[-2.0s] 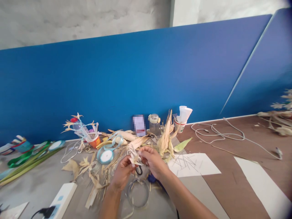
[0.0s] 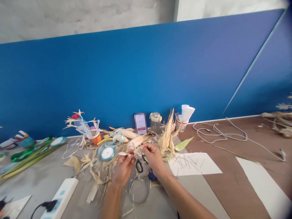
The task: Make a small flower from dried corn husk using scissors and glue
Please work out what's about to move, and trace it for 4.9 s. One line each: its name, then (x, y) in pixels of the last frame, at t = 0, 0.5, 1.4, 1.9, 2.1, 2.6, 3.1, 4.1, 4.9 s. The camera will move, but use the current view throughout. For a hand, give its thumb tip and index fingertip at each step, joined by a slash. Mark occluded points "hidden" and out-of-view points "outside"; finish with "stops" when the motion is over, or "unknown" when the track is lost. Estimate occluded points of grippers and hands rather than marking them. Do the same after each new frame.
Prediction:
left hand: (132, 154)/(132, 152) (136, 157)/(135, 157) (134, 157)/(133, 160) (136, 159)/(134, 161) (133, 156)/(132, 159) (136, 160)/(134, 160) (135, 159)/(133, 161) (137, 159)/(135, 160) (136, 157)/(139, 153)
right hand: (142, 147)/(142, 151) (137, 158)/(140, 163) (136, 156)/(140, 160) (137, 155)/(140, 160) (137, 153)/(140, 159) (137, 156)/(138, 160) (138, 153)/(141, 157) (138, 153)/(139, 157) (143, 148)/(144, 151)

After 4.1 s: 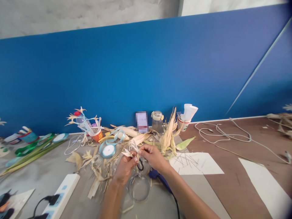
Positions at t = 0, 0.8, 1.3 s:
left hand: (138, 158)/(136, 158) (137, 155)/(140, 152) (138, 157)/(137, 157)
right hand: (139, 151)/(140, 156) (144, 146)/(145, 150) (145, 142)/(147, 146)

